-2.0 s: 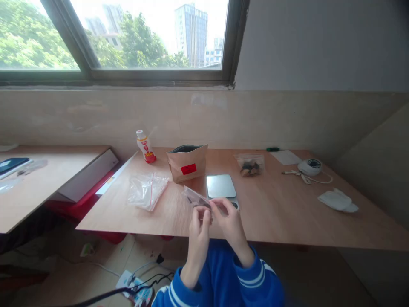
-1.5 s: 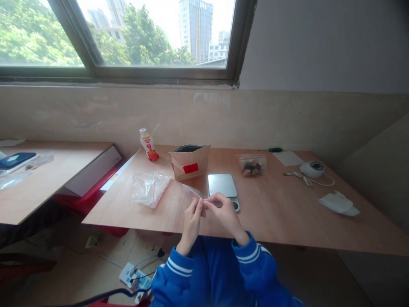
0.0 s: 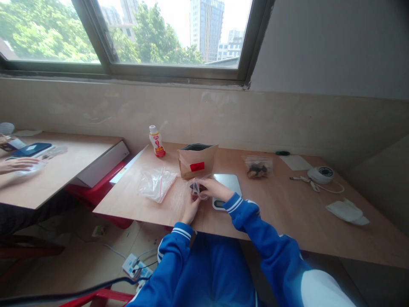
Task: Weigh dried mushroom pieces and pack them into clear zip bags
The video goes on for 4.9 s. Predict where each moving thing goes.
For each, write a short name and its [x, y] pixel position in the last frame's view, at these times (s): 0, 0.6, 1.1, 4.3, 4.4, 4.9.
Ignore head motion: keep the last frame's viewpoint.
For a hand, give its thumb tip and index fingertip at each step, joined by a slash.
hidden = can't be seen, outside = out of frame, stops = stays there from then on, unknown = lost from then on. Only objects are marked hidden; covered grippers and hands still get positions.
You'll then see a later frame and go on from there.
tan dried mushroom piece: hidden [209, 167] [196, 148] hidden hidden hidden
right hand: [202, 194]/[190, 184] [208, 173]/[209, 167] [197, 151]/[193, 149] [204, 189]/[197, 185] [205, 188]/[198, 185] [209, 183]/[202, 179]

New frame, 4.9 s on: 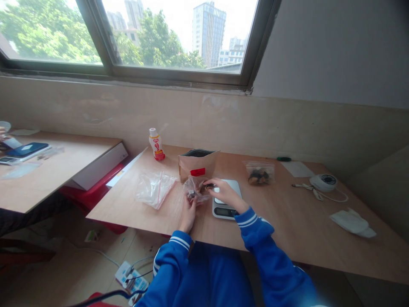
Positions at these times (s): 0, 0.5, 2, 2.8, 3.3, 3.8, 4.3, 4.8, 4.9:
clear zip bag: [196, 191] [198, 189] [198, 191] [195, 193] [195, 192] [195, 193] [192, 198] [195, 191] [192, 195]
dark dried mushroom piece: [209, 186] [203, 144] hidden hidden hidden hidden hidden hidden hidden
left hand: [197, 196]/[193, 191] [197, 196]/[193, 191] [197, 196]/[193, 191] [197, 197]/[192, 189] [193, 195]/[188, 189] [189, 197]/[187, 188] [178, 189]/[175, 189] [186, 201]/[191, 199] [190, 207]/[191, 202]
right hand: [209, 189]/[203, 185] [202, 150]/[199, 145] [201, 154]/[198, 150] [199, 196]/[196, 190] [200, 152]/[198, 141] [200, 203]/[208, 189] [202, 211]/[202, 208] [206, 205]/[203, 203] [203, 207]/[200, 205]

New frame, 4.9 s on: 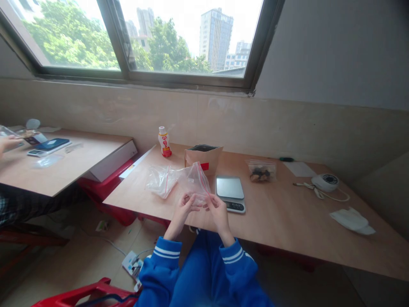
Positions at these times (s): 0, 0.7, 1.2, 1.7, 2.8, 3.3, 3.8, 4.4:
clear zip bag: [196, 185] [141, 170] [168, 180] stops
clear zip bag: [261, 171] [261, 171] [263, 167] [204, 191] [204, 187] [201, 191] [205, 193] [202, 184]
left hand: [195, 195]/[195, 192] [150, 172]/[138, 167] [164, 179]/[164, 179] [187, 178]/[193, 188] [210, 200]/[211, 202] [204, 194]/[204, 205] [203, 194]/[202, 208] [206, 194]/[204, 184]
right hand: [206, 195]/[204, 195] [250, 180]/[248, 179] [262, 171]/[262, 170] [214, 196]/[207, 191] [211, 193]/[209, 194] [204, 195]/[205, 201] [215, 188]/[215, 193] [208, 174]/[210, 174]

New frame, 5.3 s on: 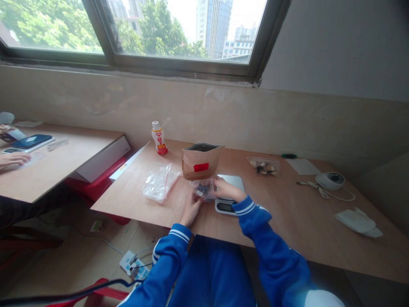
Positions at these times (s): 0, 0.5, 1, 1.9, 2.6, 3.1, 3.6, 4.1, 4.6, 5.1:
clear zip bag: [203, 189] [201, 188] [202, 189] [201, 186] [205, 188] [205, 186] [205, 186] [200, 184] stops
dark dried mushroom piece: hidden hidden [214, 184] [201, 147] hidden hidden hidden hidden hidden hidden
brown dried mushroom piece: hidden hidden hidden hidden hidden hidden hidden [210, 178] [199, 139] hidden
left hand: [204, 196]/[200, 185] [203, 195]/[202, 188] [202, 195]/[203, 190] [201, 192]/[201, 189] [206, 196]/[203, 187] [203, 193]/[204, 189] [201, 192]/[202, 192] [199, 191]/[199, 189] [196, 190]/[196, 190] [195, 190]/[196, 190]

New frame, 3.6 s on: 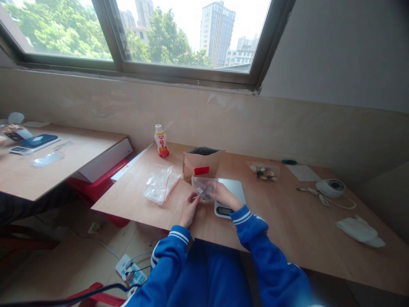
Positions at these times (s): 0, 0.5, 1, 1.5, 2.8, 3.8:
clear zip bag: [204, 189] [199, 187] [197, 184] [198, 185] [200, 186] [202, 189]
brown dried mushroom piece: hidden [210, 181] [200, 143] hidden hidden hidden
left hand: [201, 195]/[202, 195] [198, 193]/[199, 192] [195, 192]/[196, 193] stops
right hand: [205, 193]/[200, 189] [210, 184]/[205, 182] [206, 145]/[200, 143] [205, 148]/[199, 144] [210, 147]/[205, 143] [205, 196]/[200, 196]

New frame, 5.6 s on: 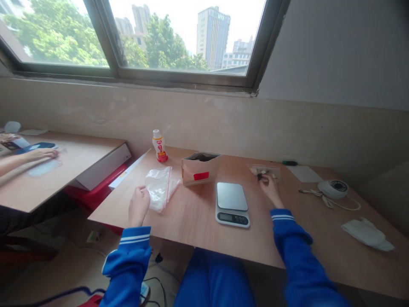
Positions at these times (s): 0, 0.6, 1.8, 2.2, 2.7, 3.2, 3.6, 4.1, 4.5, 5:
clear zip bag: [267, 174] [273, 178] [212, 215] [214, 225] [238, 215] [209, 201] [204, 203] [204, 202] [202, 202] [205, 200]
large dark dried mushroom piece: hidden hidden hidden hidden hidden hidden hidden [208, 194] [207, 196] [217, 171]
left hand: [145, 191]/[143, 187] [167, 186]/[167, 183] [214, 211]/[212, 219] [218, 216]/[214, 227] [210, 220]/[215, 239] [205, 201]/[201, 189] [202, 202]/[200, 194] [200, 200]/[198, 191] [195, 197]/[197, 193] [196, 198]/[197, 196]
right hand: [260, 179]/[259, 176] [268, 179]/[271, 174] [214, 220]/[214, 222] [220, 218]/[219, 224] [251, 191]/[248, 192] [218, 191]/[211, 188] [200, 199]/[195, 191] [205, 198]/[202, 188] [206, 201]/[205, 193] [218, 175]/[222, 166]

